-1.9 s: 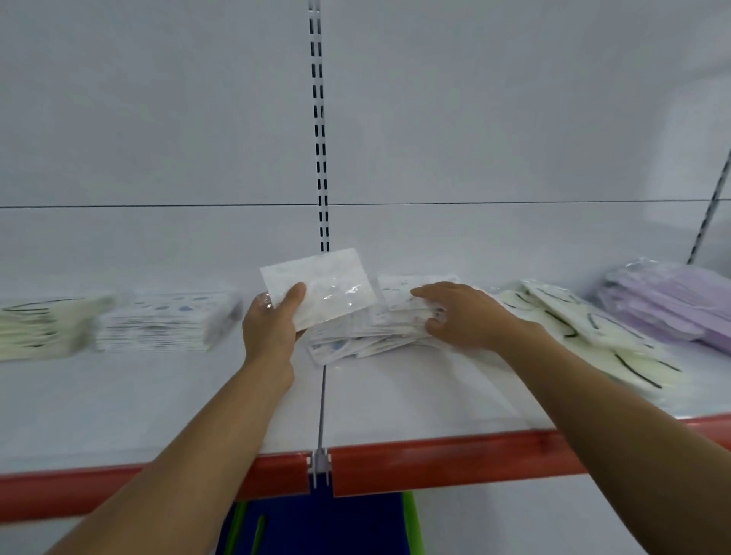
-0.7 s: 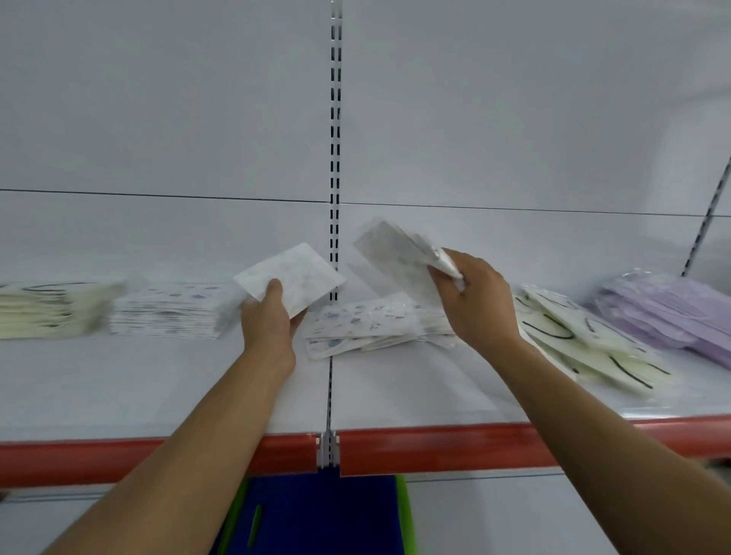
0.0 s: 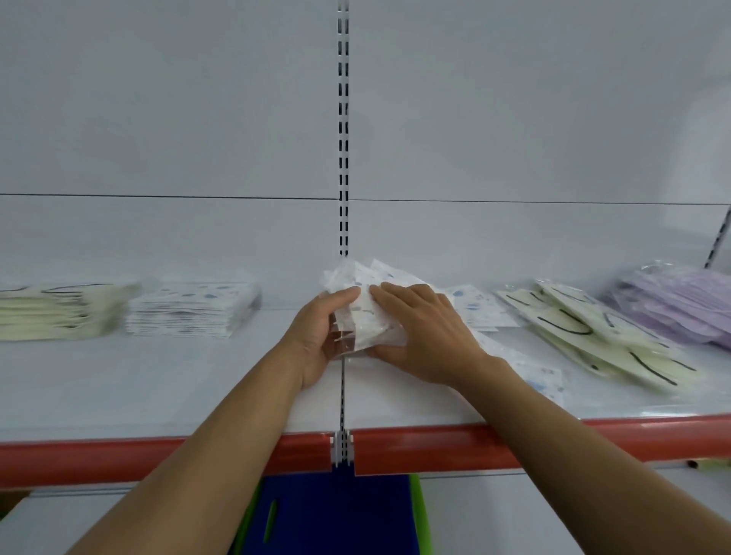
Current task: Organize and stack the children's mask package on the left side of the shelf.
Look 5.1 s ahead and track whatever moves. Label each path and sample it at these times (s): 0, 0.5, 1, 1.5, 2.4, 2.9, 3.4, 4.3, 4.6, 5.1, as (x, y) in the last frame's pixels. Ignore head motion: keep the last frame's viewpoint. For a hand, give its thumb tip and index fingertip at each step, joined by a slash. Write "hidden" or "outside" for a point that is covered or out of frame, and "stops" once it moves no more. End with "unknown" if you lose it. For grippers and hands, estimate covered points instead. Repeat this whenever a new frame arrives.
bunch of patterned children's mask packets: (371, 304) (357, 293) (228, 287) (153, 329) (141, 337) (153, 334) (164, 333) (196, 271) (194, 282) (196, 289)
left hand: (363, 295)/(367, 296) (330, 293)/(323, 283) (183, 289)/(182, 274) (108, 326)/(126, 298) (29, 267)/(122, 285) (94, 300)/(127, 295) (115, 331)/(123, 303) (181, 302)/(189, 263) (187, 312)/(195, 279) (182, 309)/(199, 276)
right hand: (366, 343)/(372, 279) (388, 320)/(418, 270) (260, 291)/(324, 246) (176, 338)/(220, 286) (170, 341)/(213, 289) (193, 334)/(207, 327) (196, 328)/(218, 325) (216, 267)/(219, 267) (230, 257)/(248, 276) (221, 278)/(229, 297)

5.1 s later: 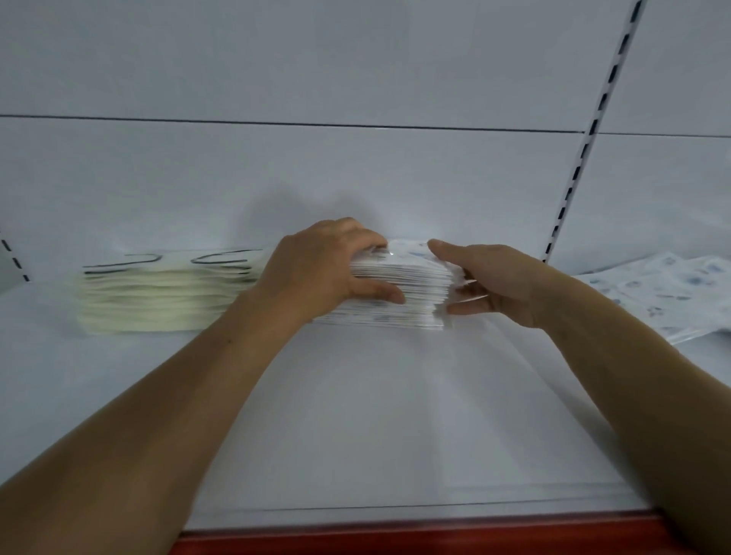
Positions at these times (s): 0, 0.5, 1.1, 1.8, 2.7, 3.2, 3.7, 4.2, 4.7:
left hand: (408, 295)/(389, 242) (416, 289)/(388, 237) outside (634, 308)/(596, 258) (671, 282)/(713, 237) outside/(622, 210) (692, 243)/(654, 217) (687, 276)/(633, 243) (707, 282)/(659, 233)
right hand: (428, 247)/(423, 271) (469, 235)/(472, 258) outside outside (730, 285)/outside outside outside outside outside

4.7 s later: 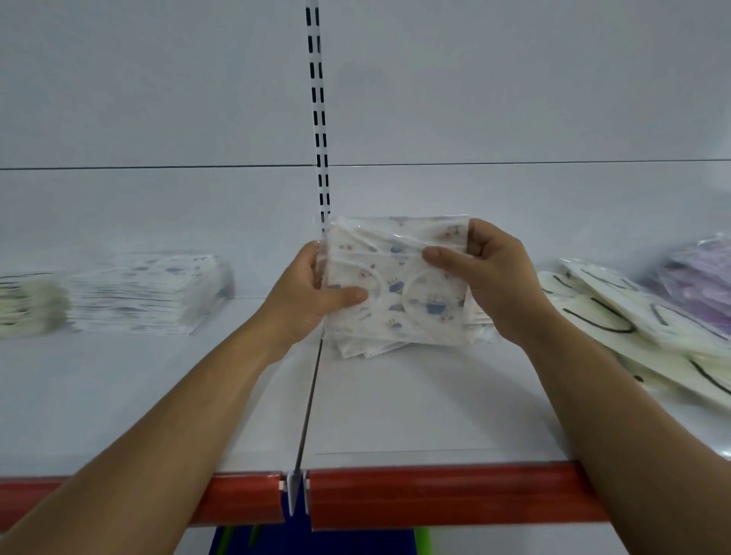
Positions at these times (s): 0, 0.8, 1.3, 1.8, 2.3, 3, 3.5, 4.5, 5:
bunch of patterned children's mask packets: (396, 280) (211, 277) (181, 327) (134, 271) (158, 264) stops
bunch of patterned children's mask packets: hidden (453, 299) (453, 299) (453, 299) (453, 299) (453, 299) (418, 307) (389, 288) (383, 250)
left hand: (368, 288)/(349, 247) (172, 292)/(168, 258) (143, 316)/(141, 295) (69, 258)/(65, 228) (92, 290)/(149, 247) (106, 264)/(119, 241) (352, 324)/(356, 329) (367, 284)/(379, 271) (354, 266)/(350, 239)
right hand: (422, 254)/(433, 247) (243, 286)/(268, 270) (184, 330)/(233, 290) (185, 268)/(199, 274) (191, 241)/(220, 258) (206, 236)/(223, 260) (423, 286)/(415, 275) (421, 283)/(404, 259) (430, 253)/(463, 207)

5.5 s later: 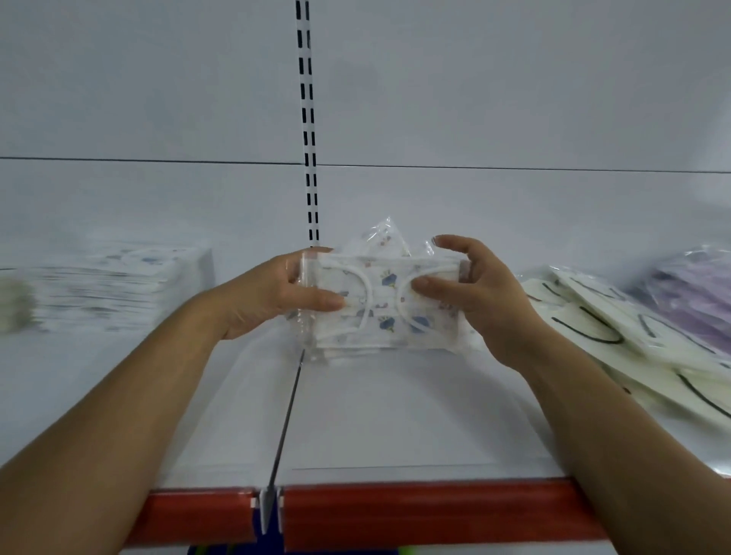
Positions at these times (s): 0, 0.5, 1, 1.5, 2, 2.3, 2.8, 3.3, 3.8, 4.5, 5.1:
bunch of patterned children's mask packets: (386, 300) (343, 303) (310, 334) (273, 338) (138, 215) (119, 227) (130, 247) (147, 245) (151, 247) (135, 244) (135, 244)
bunch of patterned children's mask packets: hidden hidden hidden (462, 318) (462, 318) (462, 318) (462, 318) (462, 318) (462, 318) (462, 318) (419, 320)
left hand: (344, 304)/(354, 272) (324, 280)/(325, 223) (274, 264)/(272, 227) (198, 352)/(211, 329) (43, 183)/(38, 152) (45, 246)/(68, 206) (32, 274)/(81, 231) (56, 284)/(102, 236) (59, 283)/(97, 236) (68, 267)/(105, 258) (399, 308)/(380, 297)
right hand: (414, 284)/(430, 242) (376, 281)/(388, 254) (337, 338)/(342, 304) (290, 346)/(283, 327) (147, 211)/(143, 202) (114, 219)/(130, 220) (136, 228)/(158, 260) (151, 215)/(150, 248) (157, 215)/(150, 251) (215, 221)/(242, 243) (446, 310)/(447, 303)

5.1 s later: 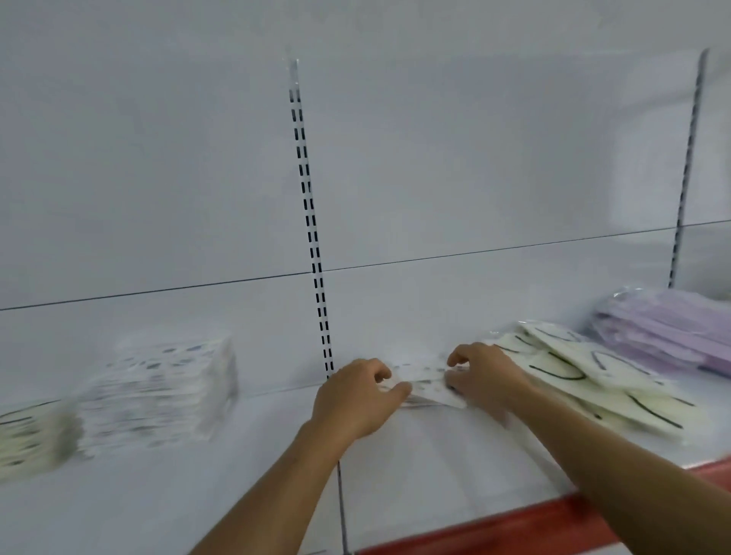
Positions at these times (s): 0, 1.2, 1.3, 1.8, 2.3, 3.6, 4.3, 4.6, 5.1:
bunch of patterned children's mask packets: (423, 385) (406, 326) (407, 314) (409, 349) (417, 363) (169, 327) (190, 345) (177, 350) (176, 346)
left hand: (412, 379)/(392, 372) (398, 357)/(377, 333) (395, 350)/(378, 322) (386, 381)/(378, 355) (383, 382)/(390, 358) (96, 327)/(99, 318) (115, 339)/(123, 346) (100, 344)/(107, 352) (97, 337)/(99, 346)
right hand: (446, 373)/(445, 366) (450, 340)/(474, 302) (453, 332)/(484, 297) (446, 365)/(454, 357) (444, 370)/(442, 348) (172, 323)/(185, 315) (186, 335)/(212, 341) (169, 340)/(191, 345) (182, 333)/(207, 332)

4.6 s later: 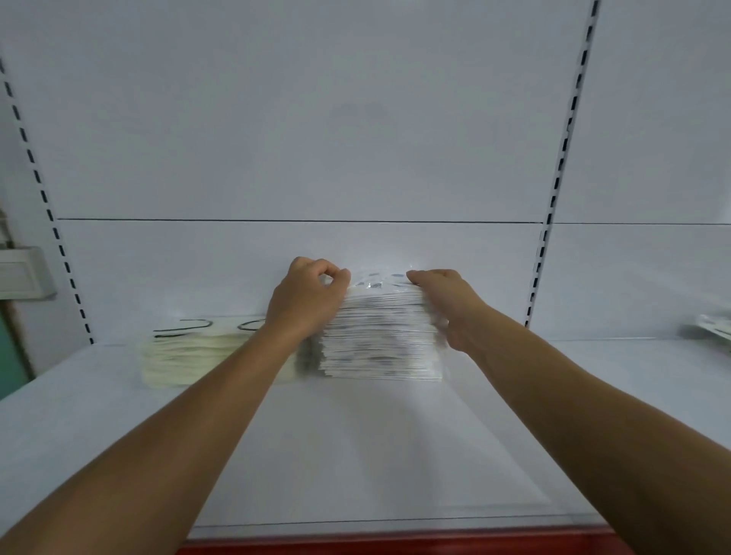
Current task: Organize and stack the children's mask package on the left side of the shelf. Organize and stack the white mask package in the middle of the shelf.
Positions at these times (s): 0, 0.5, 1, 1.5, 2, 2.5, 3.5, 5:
bunch of patterned children's mask packets: (380, 286) (387, 281) (398, 286) stops
bunch of cream-white mask packets with black loops: (716, 326) (716, 326) (716, 326) (716, 326) outside outside outside (699, 327)
left hand: (344, 268)/(342, 277) (352, 260)/(347, 269) (426, 270)/(425, 276) (703, 351)/(689, 355) outside outside outside (621, 324)/(556, 288)
right hand: (405, 274)/(409, 282) (424, 268)/(430, 272) (474, 275)/(477, 279) (699, 308)/(700, 298) outside outside outside (675, 333)/(662, 301)

